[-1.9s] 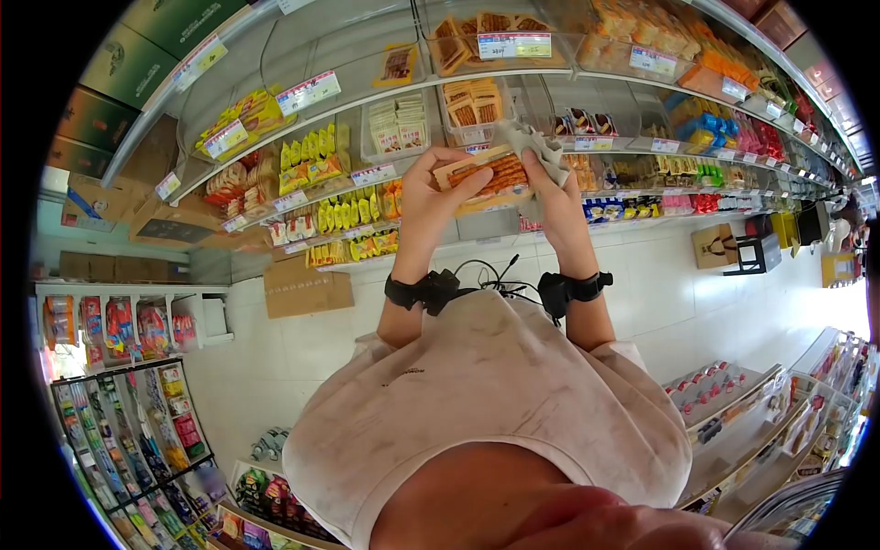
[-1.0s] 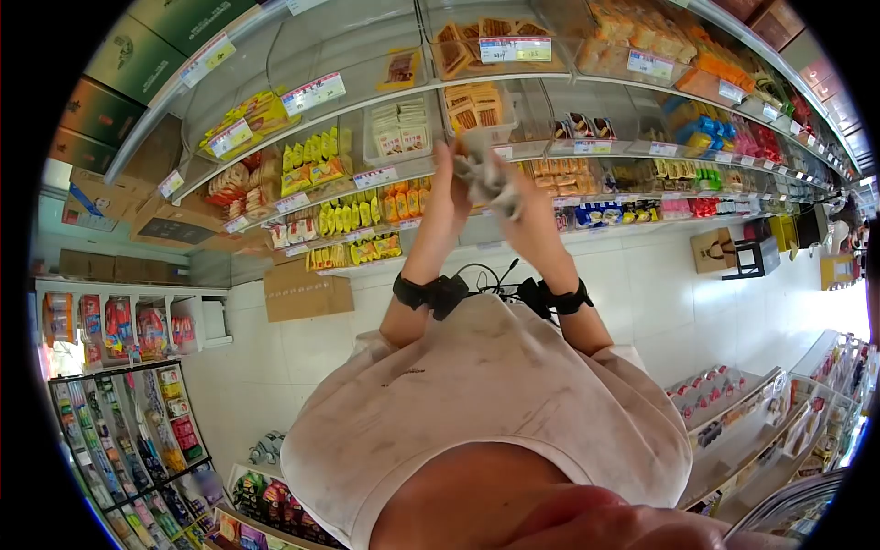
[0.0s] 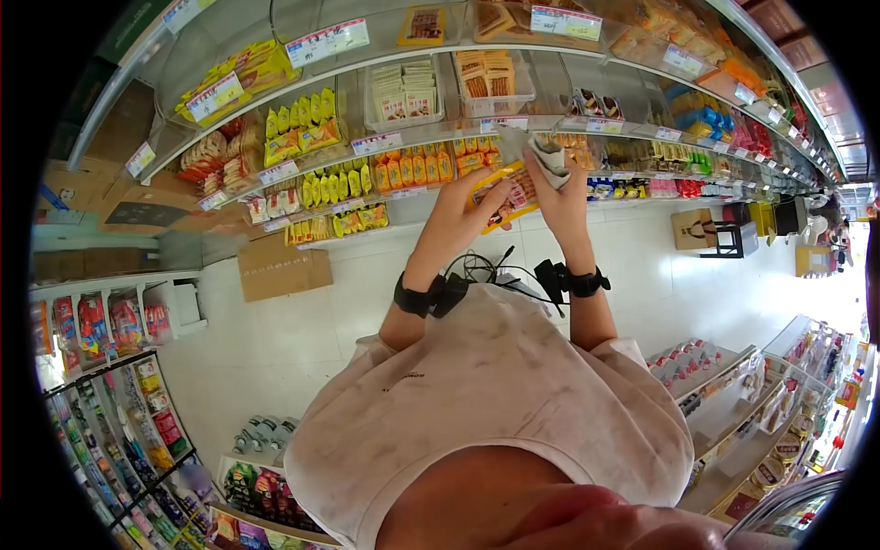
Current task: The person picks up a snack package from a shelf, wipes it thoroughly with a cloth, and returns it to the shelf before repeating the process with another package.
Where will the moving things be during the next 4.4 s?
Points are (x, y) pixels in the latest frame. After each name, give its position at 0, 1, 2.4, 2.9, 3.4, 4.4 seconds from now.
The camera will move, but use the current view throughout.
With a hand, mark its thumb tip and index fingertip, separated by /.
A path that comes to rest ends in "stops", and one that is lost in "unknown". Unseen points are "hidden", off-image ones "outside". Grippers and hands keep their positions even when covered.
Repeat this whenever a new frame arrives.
grey cleaning cloth: (545, 157) (535, 138) (634, 54) (563, 82) (534, 67) (523, 70)
orange snack stick packet: (506, 195) (497, 148) (549, 11) (562, 12) stops
left hand: (508, 188)/(505, 181) (473, 175)/(478, 164) (588, 4)/(570, 9) outside (496, 74)/(497, 71) (490, 87)/(491, 79)
right hand: (525, 161)/(530, 150) (504, 138)/(500, 142) (628, 72)/(629, 35) (574, 101)/(573, 78) (522, 59)/(524, 56) (526, 69)/(523, 61)

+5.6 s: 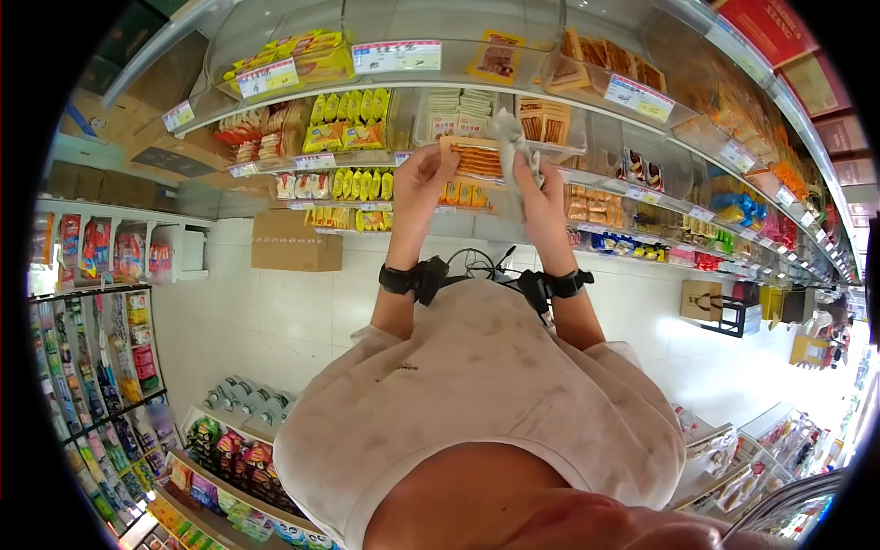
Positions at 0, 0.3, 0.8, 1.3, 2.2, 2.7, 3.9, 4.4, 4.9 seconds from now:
grey cleaning cloth: (513, 144) (482, 179) (503, 177) (617, 202) (655, 232) (663, 241) (627, 180) (645, 236) (674, 226)
orange snack stick packet: (474, 159) (435, 175) (489, 188) (561, 205) (590, 215) (593, 214) (603, 225) (605, 234) (622, 225)
left hand: (455, 157)/(456, 148) (429, 166)/(417, 145) (489, 199)/(517, 173) (567, 202)/(561, 192) (588, 210)/(578, 195) (589, 209)/(579, 198) (626, 253)/(622, 211) (599, 200)/(591, 218) (608, 216)/(603, 221)
right hand: (520, 156)/(510, 154) (483, 188)/(486, 176) (510, 212)/(517, 156) (624, 214)/(609, 193) (681, 239)/(661, 206) (693, 251)/(670, 212) (612, 196)/(627, 179) (636, 227)/(621, 228) (679, 231)/(669, 217)

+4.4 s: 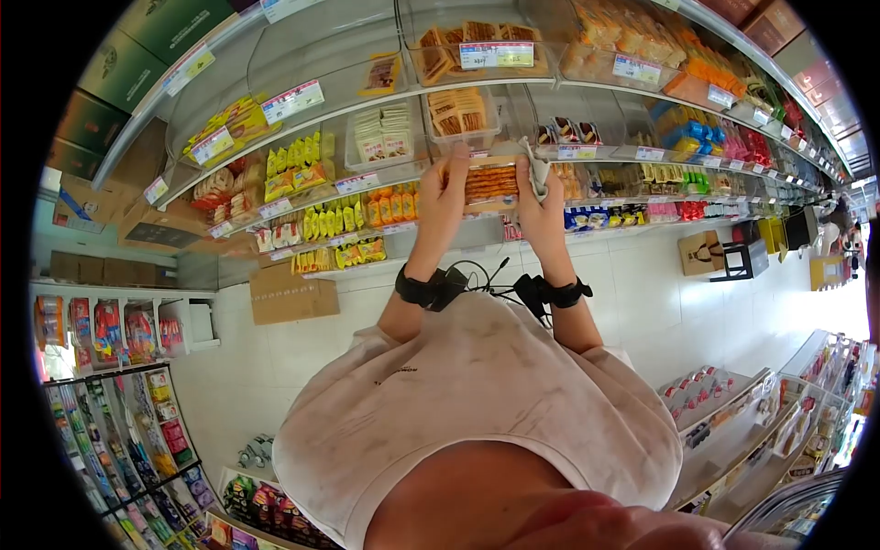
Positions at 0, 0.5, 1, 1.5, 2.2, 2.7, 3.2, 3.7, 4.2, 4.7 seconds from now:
grey cleaning cloth: (536, 169) (565, 149) (514, 170) (530, 170) (534, 151) (417, 166) (430, 152) (506, 111) (519, 46) (585, 73)
orange snack stick packet: (491, 180) (500, 164) (489, 184) (497, 163) (486, 175) (435, 189) (447, 162) (449, 93) (497, 24) (486, 41)
left hand: (462, 149)/(475, 172) (473, 159)/(484, 169) (487, 180)/(486, 187) (472, 161)/(477, 162) (444, 174)/(450, 171) (373, 186)/(379, 174) (380, 187)/(375, 157) (427, 111)/(422, 85) (495, 32)/(502, 13) (513, 41)/(508, 21)
right hand: (517, 162)/(512, 171) (569, 151)/(561, 144) (495, 176)/(493, 171) (523, 159)/(516, 161) (522, 148)/(521, 144) (402, 169)/(403, 168) (407, 153)/(413, 155) (498, 99)/(496, 95) (508, 50)/(516, 24) (579, 64)/(572, 62)

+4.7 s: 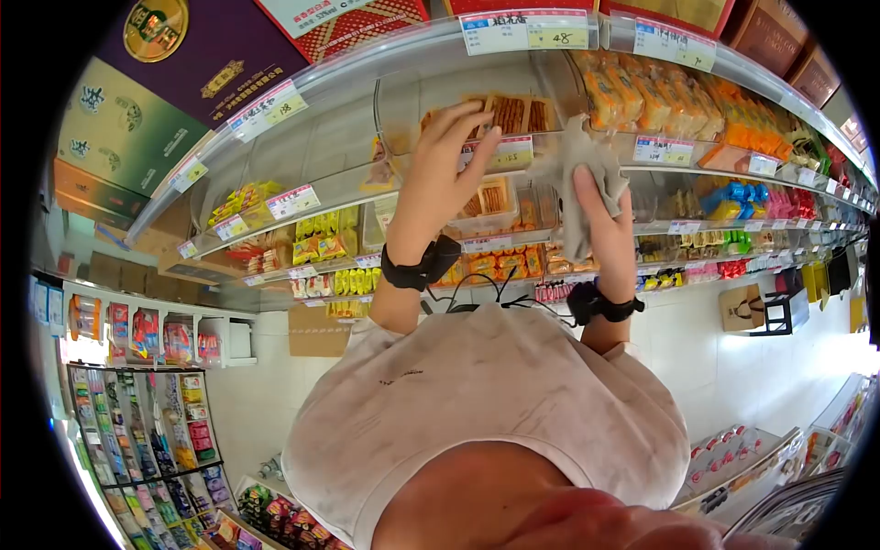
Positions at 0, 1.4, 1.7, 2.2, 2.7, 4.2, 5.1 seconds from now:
grey cleaning cloth: (586, 179) (472, 200) (481, 201) (518, 200) (498, 214) (403, 289) (533, 353)
orange snack stick packet: hidden hidden (468, 212) (479, 211) (469, 227) (355, 278) (460, 333)
left hand: (497, 143)/(493, 114) (481, 226)/(477, 220) (483, 227)/(479, 224) (476, 208)/(475, 207) (455, 219)/(457, 215) (341, 278)/(351, 271) (451, 337)/(441, 301)
right hand: (576, 171)/(573, 161) (478, 215)/(484, 196) (485, 217)/(490, 199) (509, 207)/(518, 204) (494, 211)/(492, 210) (395, 283)/(400, 267) (525, 358)/(531, 326)

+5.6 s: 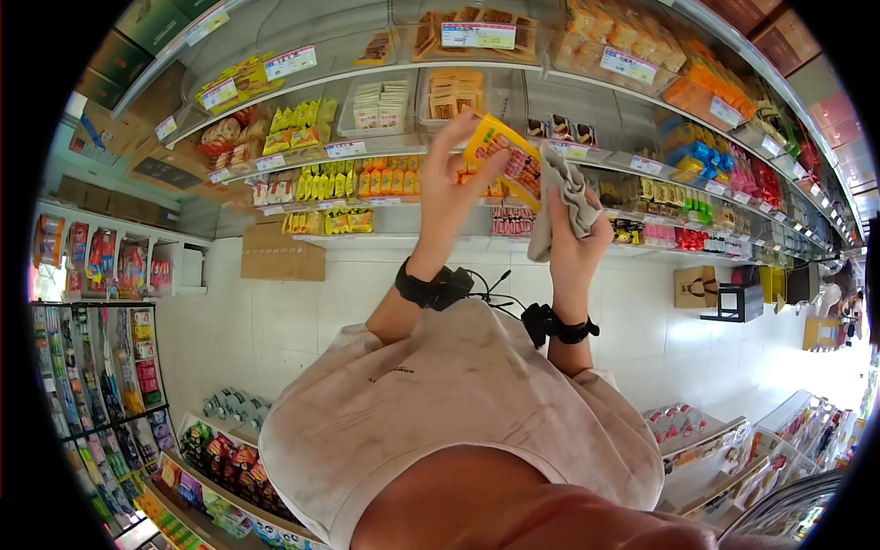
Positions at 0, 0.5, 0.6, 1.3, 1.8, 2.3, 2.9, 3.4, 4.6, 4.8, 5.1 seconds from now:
grey cleaning cloth: (564, 197) (581, 188) (593, 173) (527, 174) (464, 118) (419, 123) (385, 97) (499, 42) (544, 39) (525, 85) (479, 96)
orange snack stick packet: (506, 161) (555, 189) (557, 208) (490, 186) (461, 160) (403, 156) (414, 82) (481, 29) (486, 21) stops
left hand: (499, 157)/(477, 117) (566, 193)/(574, 163) (590, 209)/(591, 176) (464, 137)/(480, 167) (423, 175)/(419, 137) (356, 165)/(366, 159) (370, 99)/(382, 90) (458, 21)/(466, 7) (447, 19)/(442, 22) (450, 83)/(446, 86) (459, 98)/(460, 93)
right hand: (551, 197)/(560, 181) (569, 209)/(587, 159) (581, 197)/(582, 170) (521, 167)/(516, 153) (457, 125)/(453, 121) (401, 128)/(406, 135) (384, 122)/(378, 71) (495, 60)/(503, 18) (529, 45)/(536, 21) (509, 85)/(516, 74) (481, 106)/(489, 89)

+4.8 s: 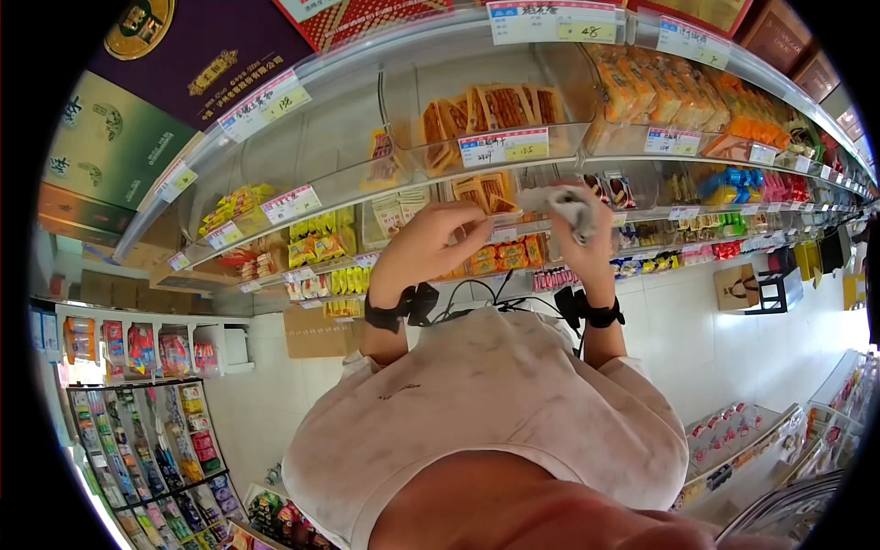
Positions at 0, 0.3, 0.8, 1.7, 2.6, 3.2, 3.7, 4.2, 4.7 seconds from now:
grey cleaning cloth: (569, 209) (510, 195) (535, 191) (445, 246) (485, 293) (575, 360) (620, 333) (627, 304) (605, 335)
orange snack stick packet: hidden (487, 201) (488, 201) (420, 250) (432, 277) (514, 331) (571, 289) (606, 311) (545, 337)
left hand: (486, 228)/(481, 228) (489, 204)/(488, 195) (492, 200)/(491, 191) (402, 250)/(407, 238) (420, 288)/(427, 271) (512, 348)/(513, 319) (534, 328)/(508, 301) (624, 355)/(619, 302) (540, 331)/(539, 314)
right hand: (552, 213)/(556, 194) (514, 206)/(520, 184) (523, 201)/(530, 192) (435, 252)/(438, 233) (494, 267)/(492, 255) (576, 348)/(577, 331) (619, 320)/(615, 309) (602, 318)/(593, 291) (609, 321)/(598, 309)

